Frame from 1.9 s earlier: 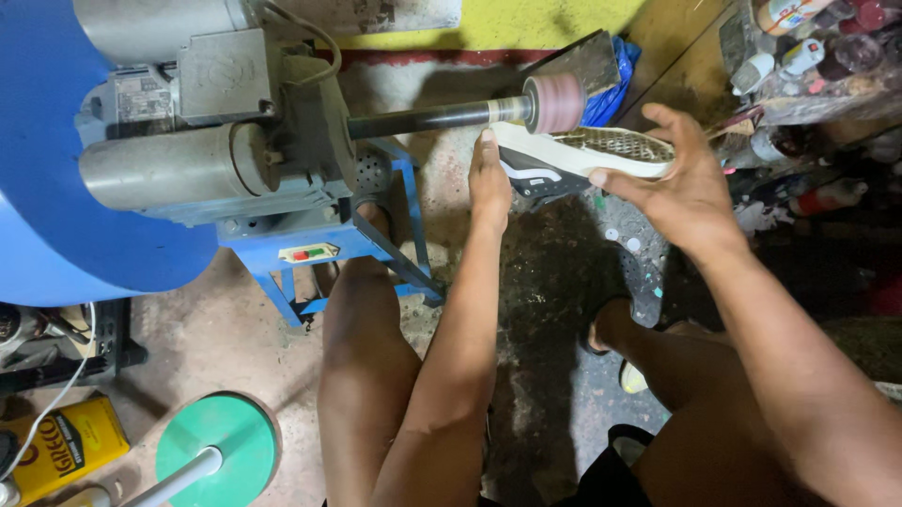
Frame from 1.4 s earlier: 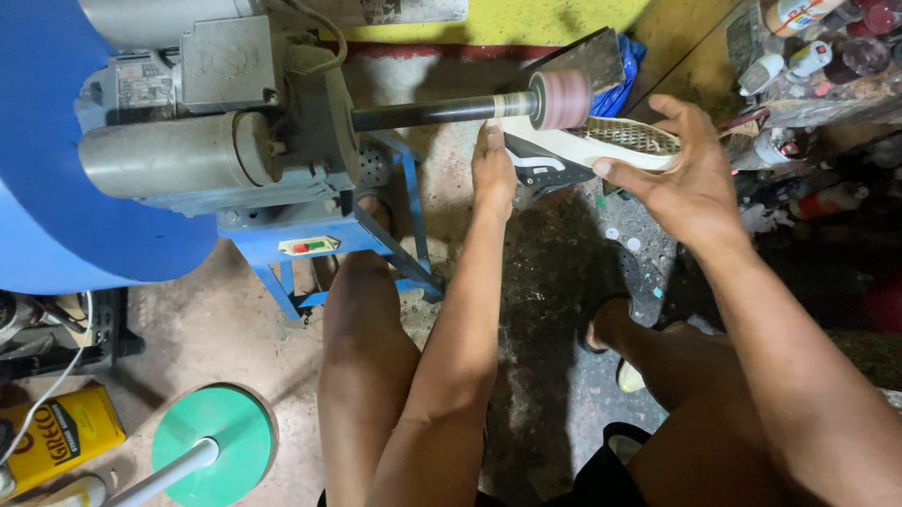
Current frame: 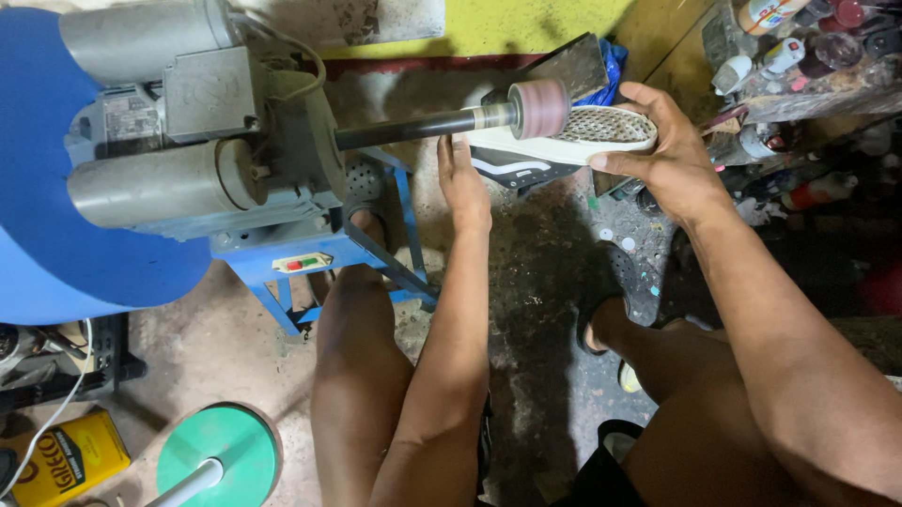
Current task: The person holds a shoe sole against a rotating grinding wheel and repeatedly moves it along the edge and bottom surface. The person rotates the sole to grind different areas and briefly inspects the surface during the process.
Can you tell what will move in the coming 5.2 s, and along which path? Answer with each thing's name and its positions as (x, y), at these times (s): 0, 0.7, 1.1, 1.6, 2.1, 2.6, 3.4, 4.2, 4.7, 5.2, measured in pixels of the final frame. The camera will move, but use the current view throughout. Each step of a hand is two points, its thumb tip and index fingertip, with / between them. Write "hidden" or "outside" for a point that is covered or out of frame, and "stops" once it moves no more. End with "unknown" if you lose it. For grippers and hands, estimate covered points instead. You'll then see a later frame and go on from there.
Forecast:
black sneaker with white sole: (558, 145) (583, 146) (568, 149) (587, 147) (599, 149) (594, 154) (599, 151) (587, 157) (598, 154) (618, 152)
left hand: (457, 140)/(450, 126) (481, 142)/(474, 125) (466, 140)/(461, 124) (480, 136)/(477, 120) (494, 145)/(487, 125) (503, 151)/(490, 122) (502, 148)/(491, 125) (486, 145)/(489, 126) (492, 144)/(490, 125) (511, 149)/(500, 122)
right hand: (597, 165)/(620, 90) (628, 170)/(654, 91) (602, 173)/(632, 93) (628, 171)/(656, 88) (653, 170)/(680, 90) (647, 175)/(659, 100) (654, 170)/(676, 89) (614, 183)/(656, 101) (625, 185)/(670, 99) (664, 183)/(703, 87)

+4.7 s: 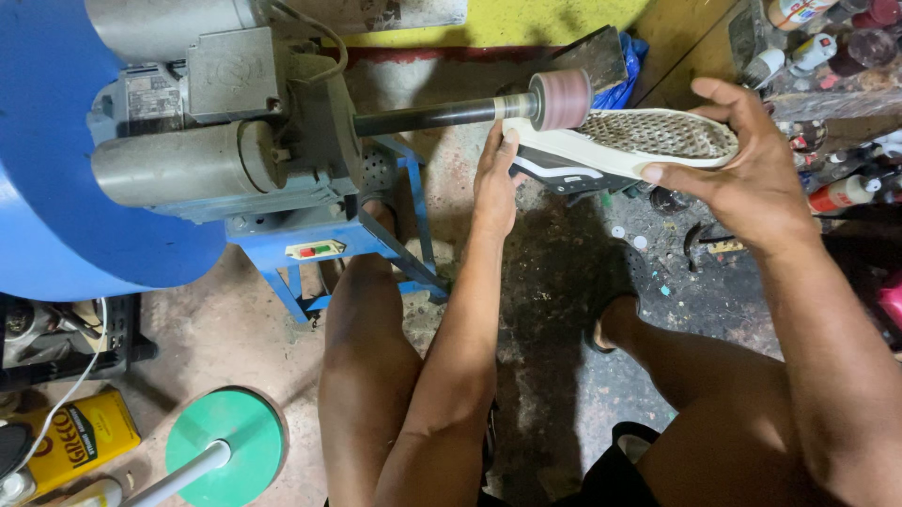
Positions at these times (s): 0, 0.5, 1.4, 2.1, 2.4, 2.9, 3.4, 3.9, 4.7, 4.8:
black sneaker with white sole: (617, 148) (639, 146) (586, 161) (521, 156) (502, 157) (499, 153) (514, 151) (528, 150) stops
left hand: (509, 135)/(505, 117) (528, 141)/(517, 113) (506, 165)/(505, 144) (443, 158)/(437, 148) (429, 158)/(431, 150) (426, 156)/(426, 145) (435, 149)/(433, 141) (446, 145)/(440, 135) (450, 142)/(443, 129) (453, 143)/(445, 128)
right hand: (646, 179)/(696, 92) (686, 179)/(731, 80) (647, 187)/(657, 114) (571, 151)/(586, 119) (543, 149)/(557, 125) (540, 144)/(553, 122) (558, 144)/(570, 113) (576, 141)/(590, 104) (578, 153)/(594, 109) (583, 154)/(598, 111)

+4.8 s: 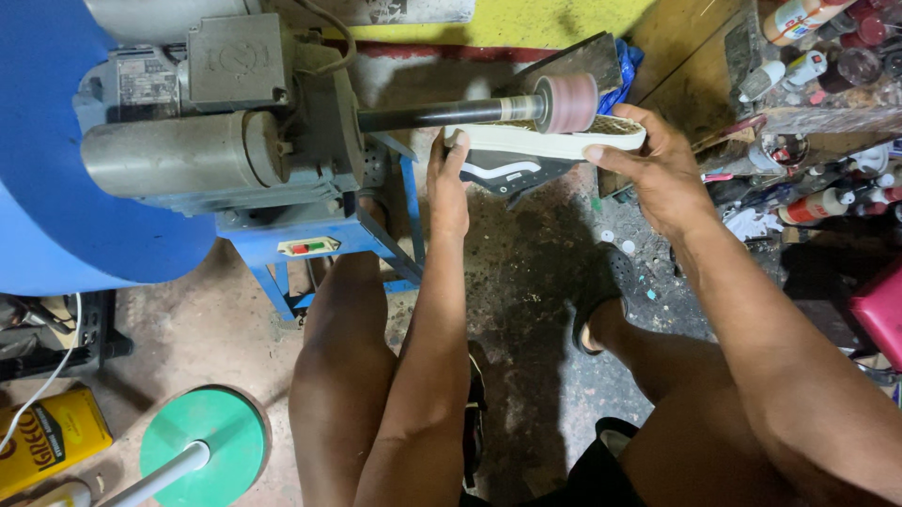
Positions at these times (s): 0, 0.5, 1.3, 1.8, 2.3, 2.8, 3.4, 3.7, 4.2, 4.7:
black sneaker with white sole: (541, 151) (561, 149) (586, 147) (607, 149) (628, 150) (581, 156) (504, 158) (500, 154) (520, 153) (537, 151)
left hand: (458, 140)/(448, 125) (479, 135)/(464, 117) (502, 133)/(489, 112) (521, 137)/(506, 112) (540, 141)/(518, 112) (495, 148)/(486, 131) (429, 147)/(431, 137) (425, 153)/(427, 145) (440, 145)/(436, 137) (452, 141)/(449, 131)
right hand: (594, 156)/(608, 114) (620, 155)/(635, 111) (652, 155)/(666, 107) (676, 159)/(689, 108) (701, 164)/(715, 104) (641, 173)/(662, 116) (537, 157)/(563, 121) (529, 151)/(555, 114) (552, 152)/(582, 110) (574, 152)/(599, 109)

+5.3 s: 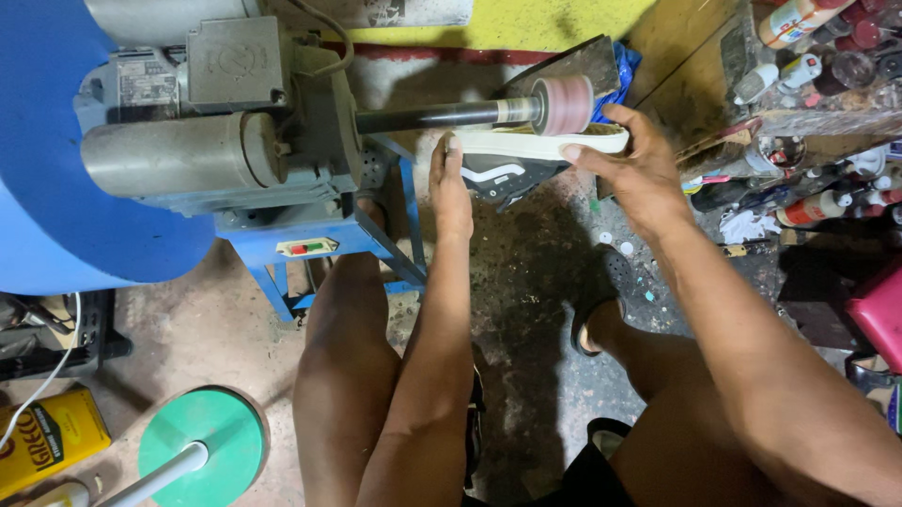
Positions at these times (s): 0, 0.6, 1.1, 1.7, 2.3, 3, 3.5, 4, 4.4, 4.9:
black sneaker with white sole: (536, 155) (568, 152) (592, 152) (594, 156) (600, 155) (607, 161) (607, 160) (615, 161) (619, 164) (631, 162)
left hand: (452, 142)/(449, 133) (479, 137)/(472, 122) (500, 134)/(489, 117) (500, 139)/(490, 114) (498, 130)/(488, 113) (504, 143)/(505, 125) (508, 138)/(509, 123) (514, 132)/(515, 114) (513, 134)/(516, 115) (514, 144)/(515, 124)
right hand: (570, 153)/(601, 109) (619, 159)/(646, 109) (649, 159)/(674, 109) (634, 182)/(675, 111) (637, 175)/(683, 103) (633, 189)/(687, 108) (614, 190)/(674, 122) (628, 193)/(691, 131) (638, 192)/(706, 131) (653, 192)/(721, 123)

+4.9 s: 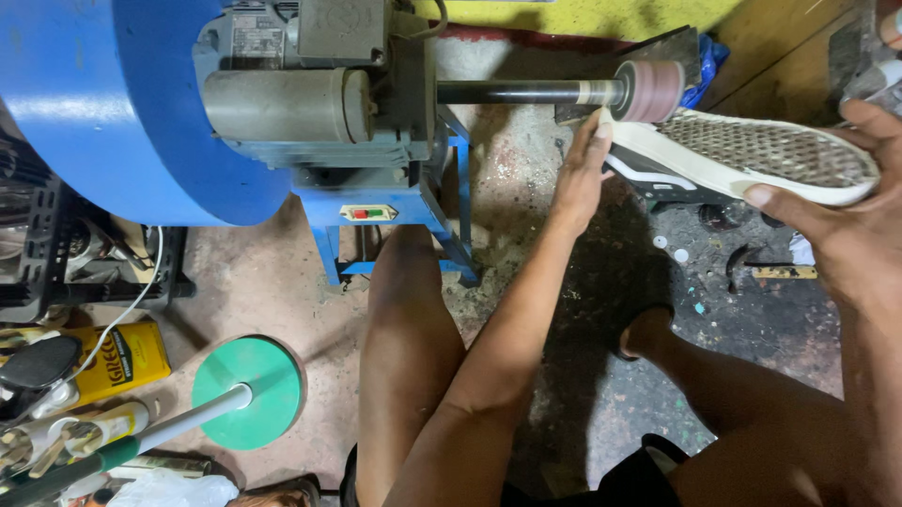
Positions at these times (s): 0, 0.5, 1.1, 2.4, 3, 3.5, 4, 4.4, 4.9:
black sneaker with white sole: (730, 158) (685, 147) (700, 148) (634, 155) (581, 141) (581, 139) (598, 140) (586, 151) (591, 155)
left hand: (600, 129)/(601, 109) (580, 127)/(569, 104) (594, 123)/(583, 100) (535, 135)/(534, 127) (496, 127)/(494, 121) (496, 128)/(498, 120) (508, 126)/(506, 118) (501, 131)/(506, 129) (511, 201)/(556, 210)
right hand: (756, 190)/(848, 123) (744, 170)/(790, 95) (762, 164)/(808, 94) (682, 174)/(716, 118) (637, 138)/(651, 111) (638, 133)/(651, 106) (658, 137)/(666, 110) (633, 152)/(651, 121) (608, 141)/(637, 120)

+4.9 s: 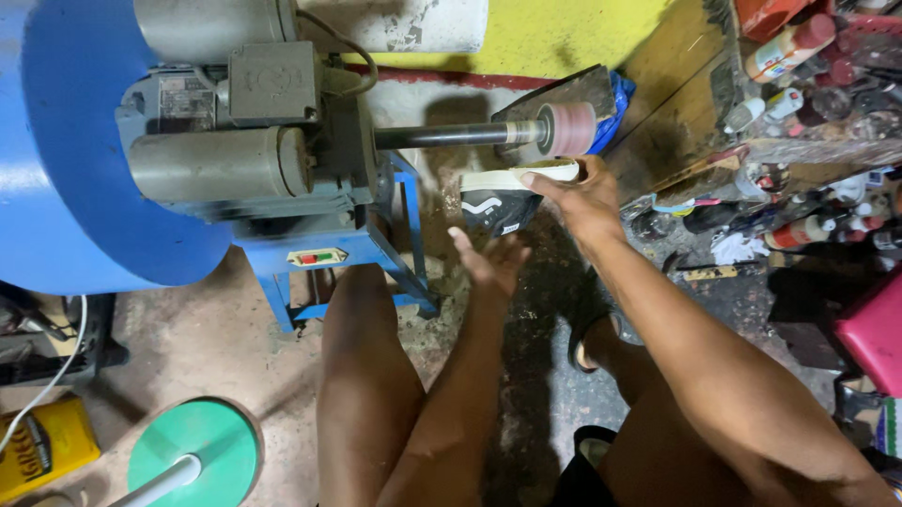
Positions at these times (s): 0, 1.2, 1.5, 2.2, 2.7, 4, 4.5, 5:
black sneaker with white sole: (516, 190) (540, 176) (540, 177) (545, 176) (553, 176) (557, 176) (570, 179) (534, 179)
left hand: (452, 235)/(496, 239) (498, 180)/(530, 180) (500, 181)/(532, 180) (503, 179)/(538, 178) (509, 176)/(542, 173) (513, 176)/(543, 174) (523, 182)/(549, 178) (493, 185)/(522, 182)
right hand: (528, 178)/(553, 156) (534, 178)/(571, 151) (533, 177)/(571, 153) (546, 176)/(583, 152) (560, 179)/(596, 149) (571, 177)/(598, 145) (592, 186)/(611, 150) (542, 177)/(561, 157)

